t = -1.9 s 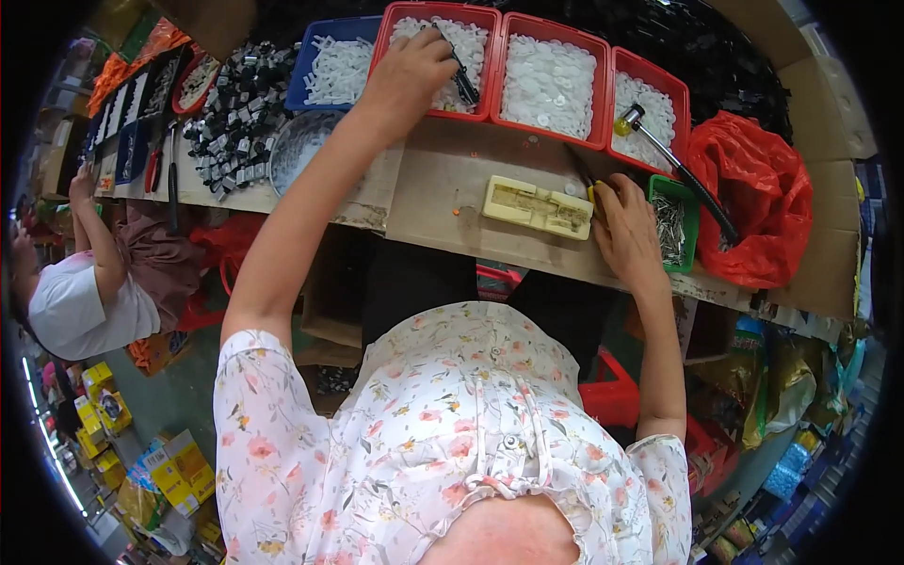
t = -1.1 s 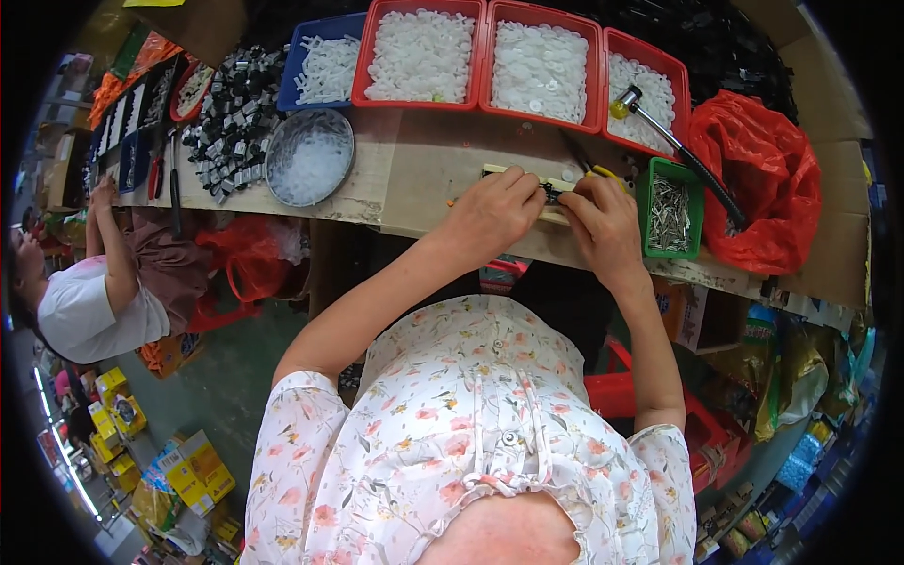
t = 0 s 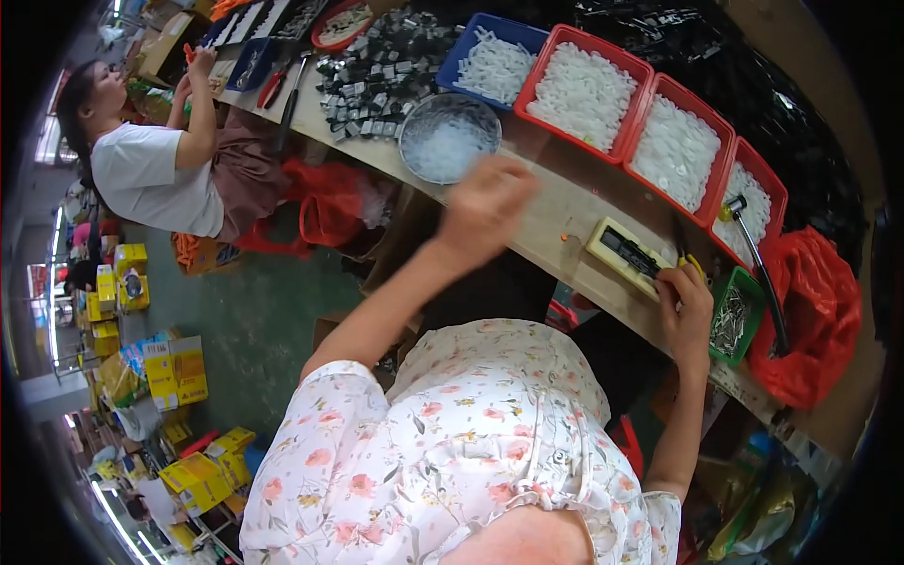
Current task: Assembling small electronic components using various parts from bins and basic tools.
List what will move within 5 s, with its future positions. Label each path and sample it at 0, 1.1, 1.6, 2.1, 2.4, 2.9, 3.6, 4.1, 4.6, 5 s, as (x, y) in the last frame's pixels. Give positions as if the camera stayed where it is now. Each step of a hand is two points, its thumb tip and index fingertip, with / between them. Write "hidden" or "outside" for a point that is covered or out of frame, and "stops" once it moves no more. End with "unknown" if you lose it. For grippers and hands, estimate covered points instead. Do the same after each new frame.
large handful of small motors: hidden hidden hidden hidden hidden (357, 114) (366, 88) (359, 92) (349, 88) (413, 108)
left hand: (521, 199)/(533, 184) (411, 144)/(416, 120) (394, 129)/(367, 95) (311, 65)/(312, 57) (322, 50)/(329, 49) (319, 83)/(333, 77) (331, 92)/(343, 78) (320, 84)/(338, 67) (310, 76)/(317, 64) (361, 73)/(373, 57)
right hand: (664, 283)/(665, 278) (664, 283)/(666, 276) (662, 283)/(664, 273) (395, 227)/(387, 165) (374, 179)/(387, 118) (356, 152)/(373, 87) (362, 97)/(381, 65) (374, 72)/(380, 59) (357, 62)/(361, 48) (442, 73)/(448, 46)

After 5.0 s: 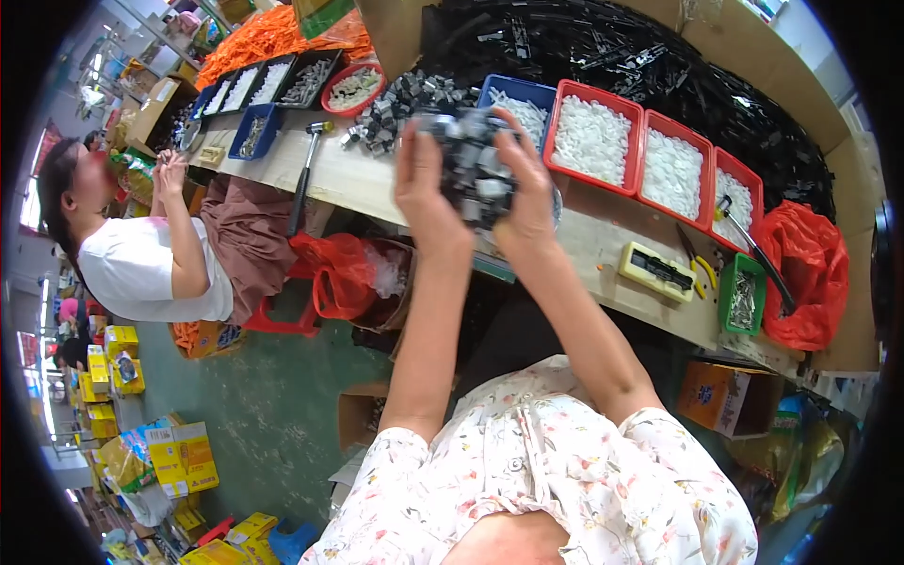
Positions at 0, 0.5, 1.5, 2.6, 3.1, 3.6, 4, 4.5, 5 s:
large handful of small motors: (472, 167) (591, 243) (585, 229) (580, 208) (571, 214) (564, 212) stops
left hand: (424, 134)/(427, 119) (567, 210)/(564, 195) (558, 201)/(553, 182) (579, 244)/(586, 209) (562, 248)/(571, 222) (483, 260)/(474, 258) (470, 253)/(458, 252) (460, 252)/(448, 248) (454, 251)/(441, 246)
right hand: (501, 134)/(497, 110) (616, 221)/(610, 204) (600, 260)/(601, 240) (607, 221)/(603, 183) (609, 222)/(601, 191) (597, 206)/(593, 180) (469, 130)/(434, 105) (450, 142)/(400, 126) (450, 143)/(416, 142)

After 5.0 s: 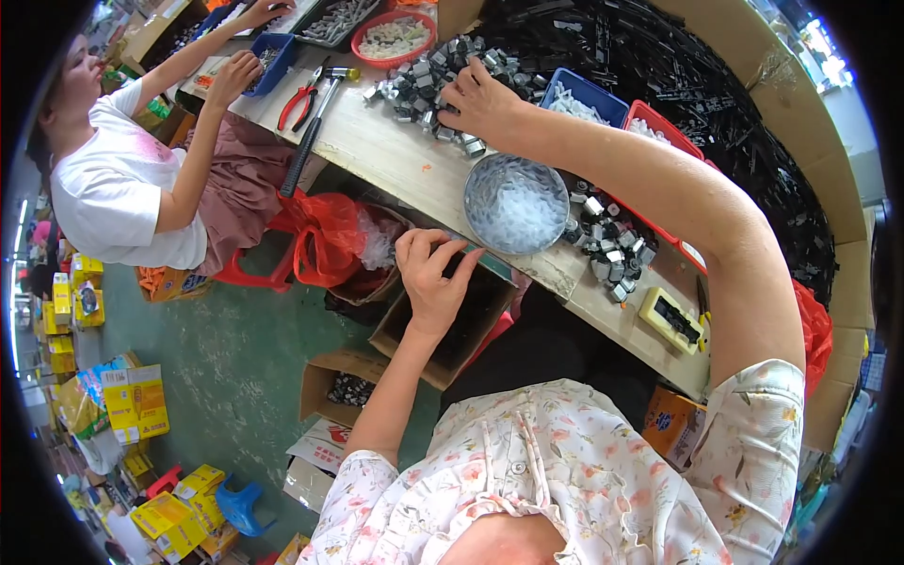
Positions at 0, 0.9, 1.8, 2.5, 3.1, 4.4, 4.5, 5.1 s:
small handful of small motors: hidden hidden (414, 113) (383, 102) (376, 77) (625, 239) (624, 237) hidden
left hand: (475, 251)/(463, 245) (485, 237)/(469, 236) (385, 113)/(376, 98) (349, 85)/(376, 78) (344, 58)/(357, 49) (620, 270)/(630, 237) (615, 277)/(633, 248) (624, 303)/(644, 287)
right hand: (490, 125)/(450, 114) (518, 116)/(485, 64) (481, 165)/(475, 110) (397, 115)/(387, 69) (363, 61)/(375, 47) (630, 282)/(641, 267) (625, 281)/(639, 266) (659, 308)/(670, 293)

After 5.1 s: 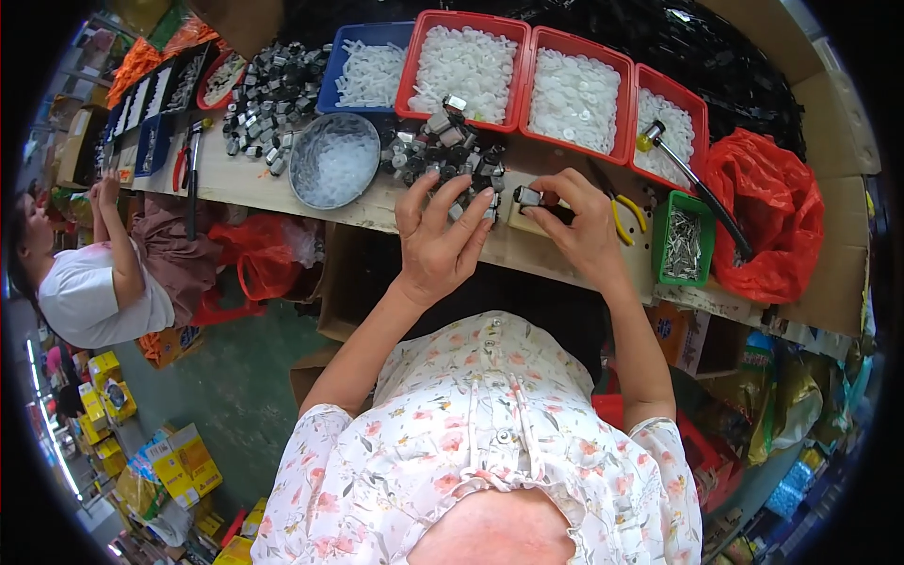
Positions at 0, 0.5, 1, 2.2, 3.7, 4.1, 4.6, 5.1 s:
black plastic housing: (559, 213) (556, 216) (560, 217) (560, 217) (581, 216) stops
cream assembly jig: (544, 222) (539, 215) (541, 214) (539, 214) (580, 215) stops
small silver motor: (531, 196) (535, 205) (538, 206) (537, 205) hidden hidden hidden (550, 201)
white plastic gear: hidden hidden hidden hidden (585, 202) (579, 205) (572, 214) (544, 216)
thin metal axle: hidden hidden hidden hidden (597, 211) (585, 209) (574, 207) hidden
left hand: (480, 220)/(487, 195) (511, 229)/(527, 208) (501, 228)/(526, 210) (514, 236)/(528, 215) (577, 194)/(578, 194) (573, 202)/(574, 200) (564, 220)/(564, 204) (532, 237)/(535, 207)
right hand: (535, 212)/(541, 190) (541, 221)/(546, 202) (541, 225)/(543, 204) (557, 225)/(557, 203) (616, 224)/(621, 216) (590, 220)/(595, 211) (579, 218)/(580, 210) (553, 221)/(558, 208)

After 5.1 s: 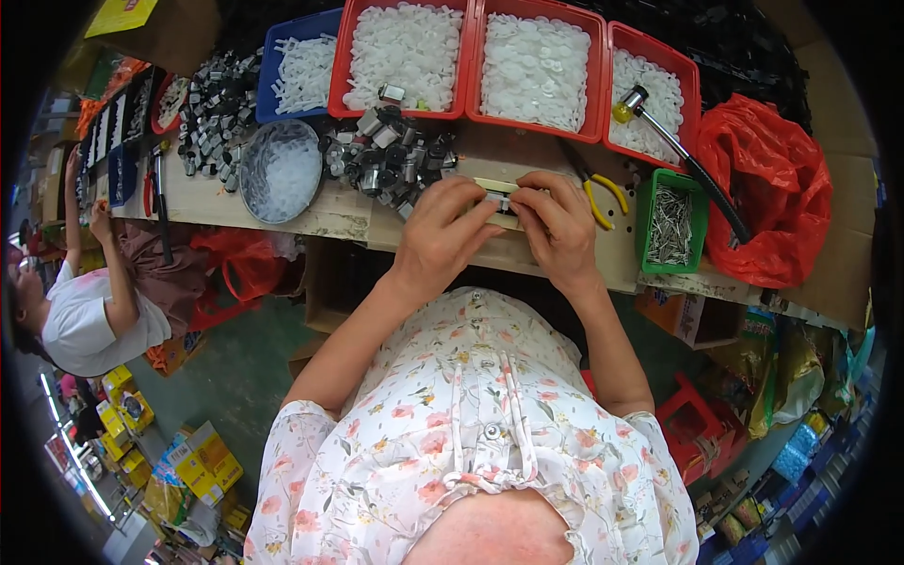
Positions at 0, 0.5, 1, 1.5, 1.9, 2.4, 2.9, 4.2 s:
white plastic gear: hidden hidden hidden hidden hidden (556, 146) (555, 164) (517, 206)
left hand: (494, 230)/(493, 199) (501, 244)/(511, 217) (507, 237)/(511, 213) (521, 141)/(527, 128) (523, 100)/(521, 97) (552, 145)/(549, 141) (546, 169)/(546, 158) (508, 236)/(517, 220)
right hand: (518, 210)/(521, 196) (531, 207)/(530, 196) (534, 212)/(535, 200) (666, 214)/(670, 208) (670, 215)/(673, 212) (576, 172)/(578, 161) (563, 176)/(568, 165) (539, 212)/(539, 204)

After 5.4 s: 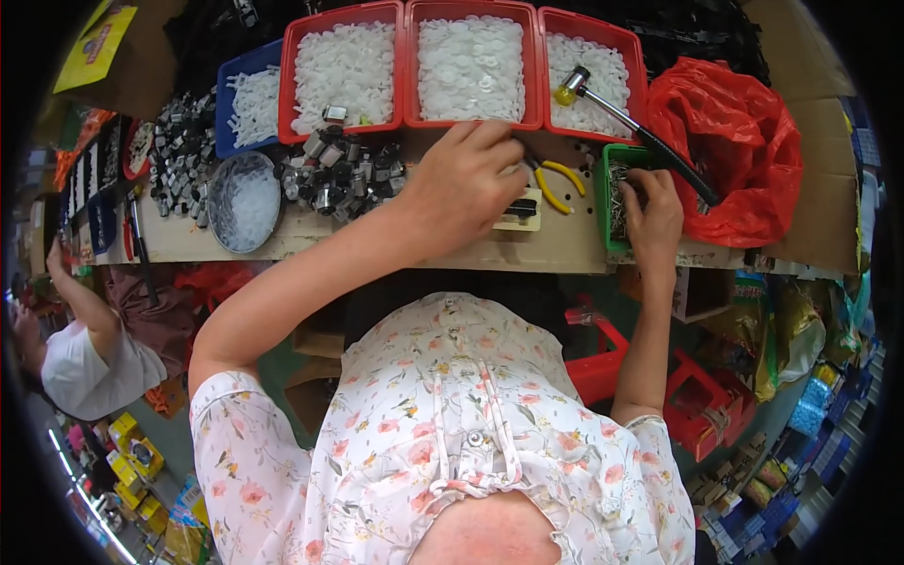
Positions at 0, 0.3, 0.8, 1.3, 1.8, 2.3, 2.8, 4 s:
white plastic gear: hidden hidden hidden (554, 143) (538, 155) (517, 192) (499, 192) (481, 207)
thin metal axle: hidden hidden hidden (568, 154) (543, 163) (521, 188) (504, 186) hidden
left hand: (505, 195)/(517, 178) (562, 113)/(566, 107) (564, 104)/(563, 102) (548, 138)/(546, 142) (525, 164)/(525, 154) (520, 205)/(518, 173) (504, 211)/(501, 176) (473, 241)/(484, 214)
right hand: (631, 182)/(634, 175) (624, 179)/(626, 174) (627, 181)/(631, 179) (580, 166)/(586, 159) (555, 169)/(561, 159) (534, 189)/(537, 183) (510, 199)/(514, 189) (497, 206)/(497, 192)

